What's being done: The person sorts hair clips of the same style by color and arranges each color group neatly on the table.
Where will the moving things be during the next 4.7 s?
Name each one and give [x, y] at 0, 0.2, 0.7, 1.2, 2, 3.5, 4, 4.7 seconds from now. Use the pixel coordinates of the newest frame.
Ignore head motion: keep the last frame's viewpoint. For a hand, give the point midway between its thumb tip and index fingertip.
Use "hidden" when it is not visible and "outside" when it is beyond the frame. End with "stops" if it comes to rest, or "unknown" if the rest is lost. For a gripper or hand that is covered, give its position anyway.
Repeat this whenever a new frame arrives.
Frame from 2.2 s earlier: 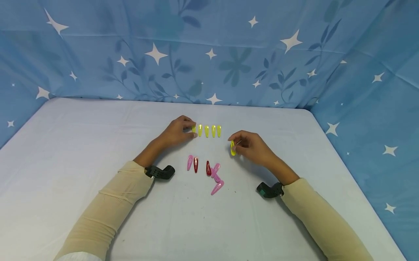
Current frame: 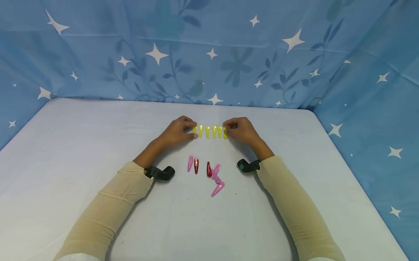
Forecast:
pink hair clip: [191, 163] [191, 163] [191, 163] [191, 163] [191, 163] [190, 161] [193, 155] [194, 146]
pink hair clip: [217, 178] [217, 178] [217, 178] [217, 178] [217, 178] [215, 163] [212, 154] [202, 145]
left hand: [200, 129] [199, 128] [198, 125] [198, 125] [198, 150] [197, 155] [198, 149] [198, 140]
right hand: [228, 128] [228, 127] [228, 124] [229, 127] [224, 156] [214, 161] [212, 151] [205, 141]

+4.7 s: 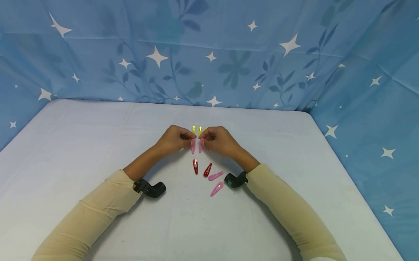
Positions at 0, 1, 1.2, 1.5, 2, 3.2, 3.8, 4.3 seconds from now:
pink hair clip: [215, 176] [215, 176] [215, 176] [215, 176] [215, 176] [217, 167] [215, 156] [210, 148]
right hand: [204, 141] [205, 142] [208, 145] [213, 157] [214, 175] [217, 165] [217, 153] [213, 145]

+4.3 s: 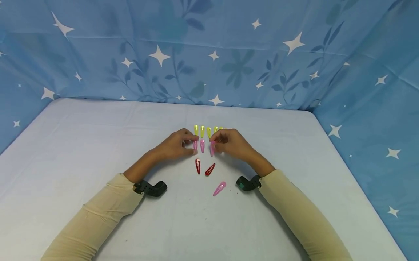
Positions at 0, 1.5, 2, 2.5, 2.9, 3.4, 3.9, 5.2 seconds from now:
pink hair clip: [219, 188] [219, 188] [219, 188] [219, 188] [219, 188] [219, 189] [219, 188] [226, 172]
right hand: [215, 144] [214, 141] [220, 147] [224, 163] [225, 177] [220, 187] [220, 190] [228, 169]

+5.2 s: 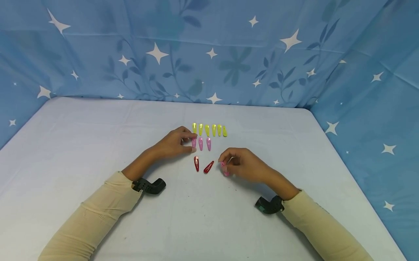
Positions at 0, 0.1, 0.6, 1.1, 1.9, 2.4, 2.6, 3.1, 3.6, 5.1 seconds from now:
pink hair clip: [225, 169] [225, 167] [226, 160] [222, 151] [215, 145] stops
left hand: [199, 143] [199, 143] [199, 143] [199, 143] [199, 142] [199, 142] [198, 142] [198, 139] [198, 140] [202, 161]
right hand: [226, 167] [227, 165] [229, 157] [226, 147] [218, 140] [219, 141] [218, 140] [219, 139] [211, 159] [211, 171]

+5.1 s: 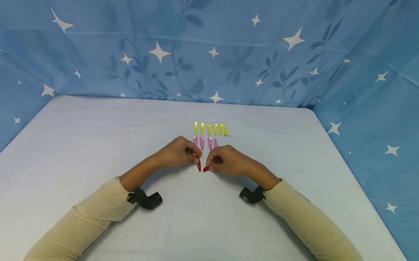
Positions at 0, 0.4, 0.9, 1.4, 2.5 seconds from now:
red hair clip: [198, 163] [197, 155] [191, 154] [195, 159] [194, 160]
red hair clip: [208, 167] [209, 166] [209, 161] [204, 159] [203, 160]
left hand: [203, 160] [199, 152] [197, 150] [198, 157] [199, 156]
right hand: [212, 170] [212, 167] [210, 159] [208, 156] [206, 157]

